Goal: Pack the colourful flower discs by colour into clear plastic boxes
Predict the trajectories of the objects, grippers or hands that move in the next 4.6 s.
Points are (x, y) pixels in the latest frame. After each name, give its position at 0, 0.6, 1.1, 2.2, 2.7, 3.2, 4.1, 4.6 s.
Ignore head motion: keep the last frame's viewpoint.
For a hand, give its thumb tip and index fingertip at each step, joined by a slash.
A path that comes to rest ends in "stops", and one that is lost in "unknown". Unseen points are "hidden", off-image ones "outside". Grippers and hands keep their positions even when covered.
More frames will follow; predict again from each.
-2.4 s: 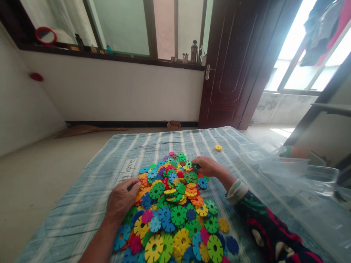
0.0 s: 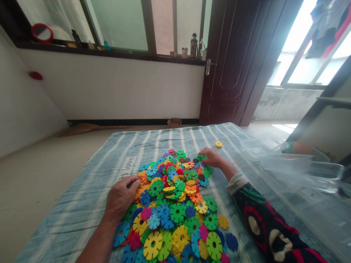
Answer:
green flower disc: (201, 157) (199, 157) (204, 152) (210, 146) (210, 146) (210, 146) hidden hidden
green flower disc: (208, 171) (208, 171) (208, 171) (206, 170) (207, 168) (211, 156) (208, 145) (210, 145)
right hand: (205, 161)/(197, 156) (201, 161)/(194, 158) (206, 155)/(201, 151) (213, 173)/(207, 169) (212, 171)/(207, 167) (212, 160)/(212, 158) (211, 148)/(205, 147) (212, 147)/(207, 147)

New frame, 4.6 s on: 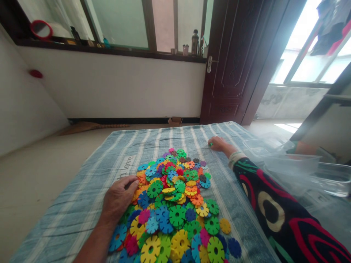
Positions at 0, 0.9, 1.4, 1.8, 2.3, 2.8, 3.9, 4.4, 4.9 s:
green flower disc: (191, 175) (189, 174) (212, 142) (212, 143) (212, 144) (211, 144) (214, 145) stops
yellow flower disc: (169, 190) (169, 190) (169, 190) (169, 190) (169, 190) (169, 190) (169, 190) (166, 193) (188, 176)
right hand: (213, 147)/(208, 146) (186, 181)/(185, 175) (212, 145)/(210, 143) unknown

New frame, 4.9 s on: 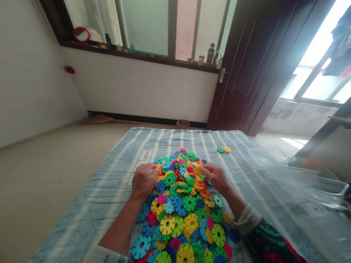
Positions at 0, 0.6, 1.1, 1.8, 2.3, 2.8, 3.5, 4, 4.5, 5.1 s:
yellow flower disc: (199, 171) (198, 171) (199, 171) (198, 170) (193, 175) (199, 170) (206, 165) (206, 165) (196, 174) (194, 176)
yellow flower disc: hidden hidden hidden (183, 172) (192, 175) hidden hidden hidden hidden hidden
yellow flower disc: hidden hidden hidden hidden hidden hidden hidden (204, 182) (197, 176) hidden
left hand: (156, 168)/(158, 169) (182, 181)/(188, 174) (179, 179)/(184, 172) (180, 173)/(179, 178) (190, 174)/(189, 181) (187, 174)/(185, 179) (209, 207)/(212, 203) (203, 181)/(203, 187) (199, 173)/(198, 175) (199, 174)/(196, 176)
right hand: (200, 168)/(200, 174) (202, 168)/(202, 175) (203, 167)/(201, 172) (202, 166)/(201, 173) (196, 171)/(193, 176) (202, 168)/(202, 172) (209, 163)/(210, 167) (211, 163)/(211, 167) (199, 170)/(198, 174) (195, 183)/(192, 168)

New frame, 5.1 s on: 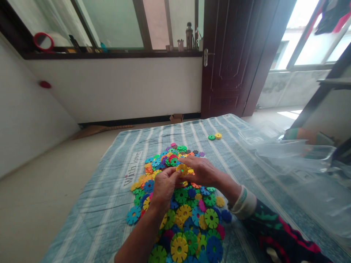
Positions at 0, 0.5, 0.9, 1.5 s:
yellow flower disc: (183, 170) (190, 164) (195, 160) (195, 160)
left hand: (184, 169)/(183, 170) (185, 171)/(186, 170) (191, 181)/(191, 182) (189, 177)/(189, 183)
right hand: (182, 177)/(178, 164) (189, 170)/(189, 166) (194, 167)/(194, 163) (194, 166)/(194, 161)

